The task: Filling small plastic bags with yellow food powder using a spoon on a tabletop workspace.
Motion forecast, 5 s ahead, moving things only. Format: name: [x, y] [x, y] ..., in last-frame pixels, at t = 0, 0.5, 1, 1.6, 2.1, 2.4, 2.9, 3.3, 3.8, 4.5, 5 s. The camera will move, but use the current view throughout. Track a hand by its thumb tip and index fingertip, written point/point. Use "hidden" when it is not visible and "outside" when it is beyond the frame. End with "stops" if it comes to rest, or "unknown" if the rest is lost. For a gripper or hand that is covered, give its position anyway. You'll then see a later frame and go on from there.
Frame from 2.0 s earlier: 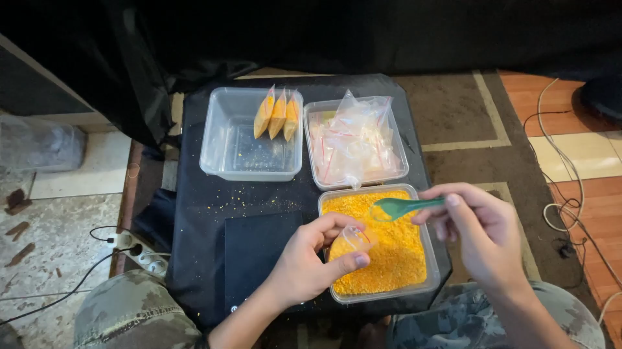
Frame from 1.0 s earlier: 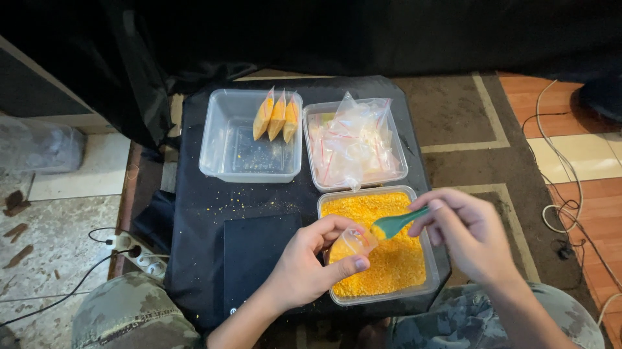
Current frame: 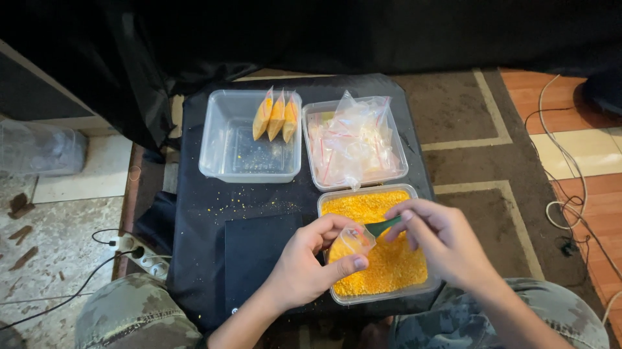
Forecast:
green plastic spoon: [384, 226] [388, 226] [390, 227] [386, 229] [381, 221] [402, 209] [403, 204] [383, 222] [383, 223] [379, 222] [385, 223]
right hand: [406, 214]/[388, 220] [440, 229]/[413, 228] [413, 210]/[395, 221] [441, 233]/[412, 229] [405, 214]/[384, 217] [438, 194]/[413, 201] [441, 201]/[416, 198] [408, 209]/[387, 215] [439, 224]/[412, 220] [405, 215]/[383, 215] [442, 230]/[411, 222]

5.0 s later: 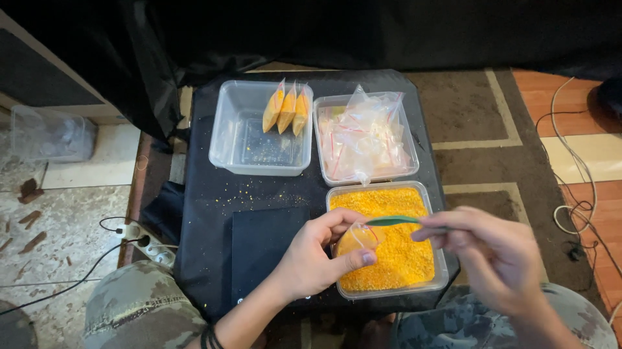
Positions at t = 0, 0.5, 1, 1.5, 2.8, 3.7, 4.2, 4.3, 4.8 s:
green plastic spoon: [397, 220] [391, 221] [416, 205] [411, 211] [416, 209] [420, 213] stops
small zip bag of yellow powder: [357, 241] [358, 241] [359, 241] [357, 241] [358, 242] [366, 237] [369, 236] [370, 235] [365, 240]
left hand: [375, 256]/[370, 230] [375, 255]/[370, 231] [377, 254]/[370, 233] [376, 255]/[371, 231] [378, 256]/[371, 231] [385, 255]/[371, 223] [387, 252]/[374, 220] [387, 251]/[373, 219] [382, 257]/[367, 222]
right hand: [455, 230]/[424, 221] [419, 214]/[396, 217] [451, 191]/[425, 196] [466, 215]/[438, 210] [471, 214]/[439, 209] unknown

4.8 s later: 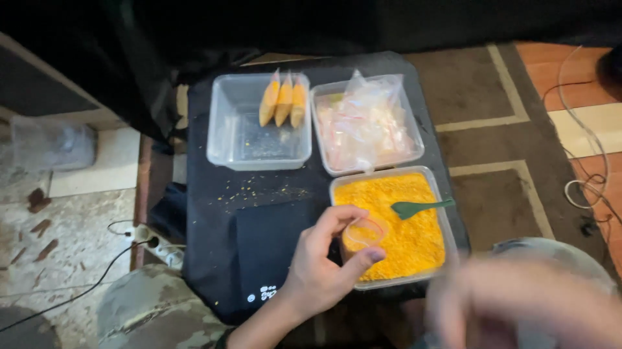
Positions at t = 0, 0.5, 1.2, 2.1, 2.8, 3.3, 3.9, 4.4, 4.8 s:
green plastic spoon: [418, 207] [413, 212] [383, 198] [448, 205] [430, 202] [431, 204] [410, 210] [451, 202] [441, 194]
small zip bag of yellow powder: [363, 237] [331, 233] [353, 212] [371, 232] [372, 235] [371, 237] [371, 230] [370, 235] [372, 235]
left hand: [381, 252]/[364, 217] [342, 247]/[340, 212] [369, 220]/[357, 192] [392, 246]/[374, 212] [396, 257]/[377, 216] [397, 256]/[378, 218] [394, 250]/[376, 213] [399, 253]/[379, 217] [400, 256]/[377, 214]
right hand: [384, 282]/[407, 293] [419, 219]/[406, 201] [396, 198]/[376, 194] [493, 213]/[465, 209] [455, 186]/[428, 192] [481, 206]/[450, 200] [424, 201]/[403, 206] [473, 192]/[442, 193] [475, 199]/[449, 193]

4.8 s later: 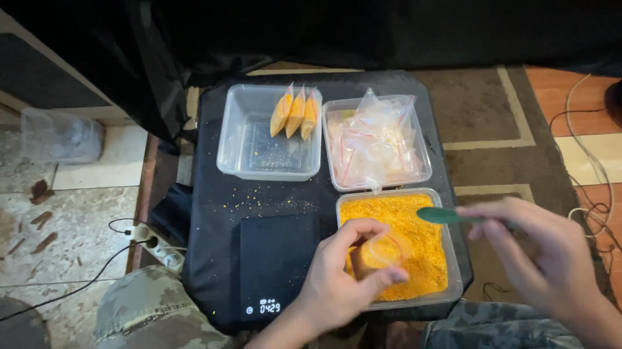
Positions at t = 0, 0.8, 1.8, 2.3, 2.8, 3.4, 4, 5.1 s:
green plastic spoon: [447, 216] [411, 218] stops
small zip bag of yellow powder: [378, 254] [413, 239] [415, 242] [413, 258] [382, 262] [378, 262] [268, 99] [273, 101]
left hand: [405, 278]/[384, 232] [329, 280]/[290, 218] outside unknown
right hand: [483, 226]/[457, 218] [410, 259]/[408, 217] [422, 227]/[405, 232] [416, 242]/[404, 229] [397, 255]/[396, 255] [413, 256]/[408, 248] [423, 198]/[417, 175] [353, 180]/[332, 142]

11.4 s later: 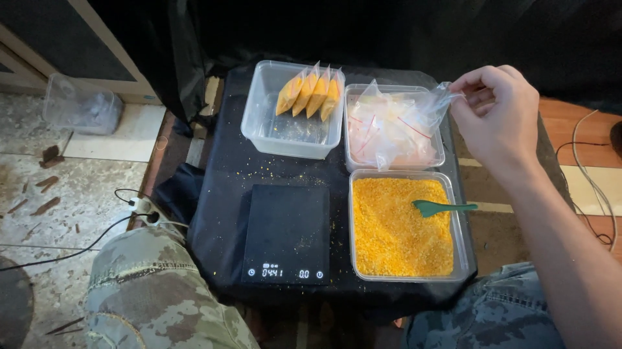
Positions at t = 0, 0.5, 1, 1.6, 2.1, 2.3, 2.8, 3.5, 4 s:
empty clear zip bag: [428, 111] [442, 107] [444, 133] [402, 181] [369, 163] [341, 140] [343, 143] [336, 146] [335, 142]
right hand: [458, 97]/[452, 92] [473, 91]/[469, 87] [467, 128]/[466, 120] [440, 169]/[433, 159] [434, 148]/[422, 143] [372, 154]/[378, 137] [382, 139]/[378, 130] [377, 123]/[376, 106] [413, 89]/[412, 79]

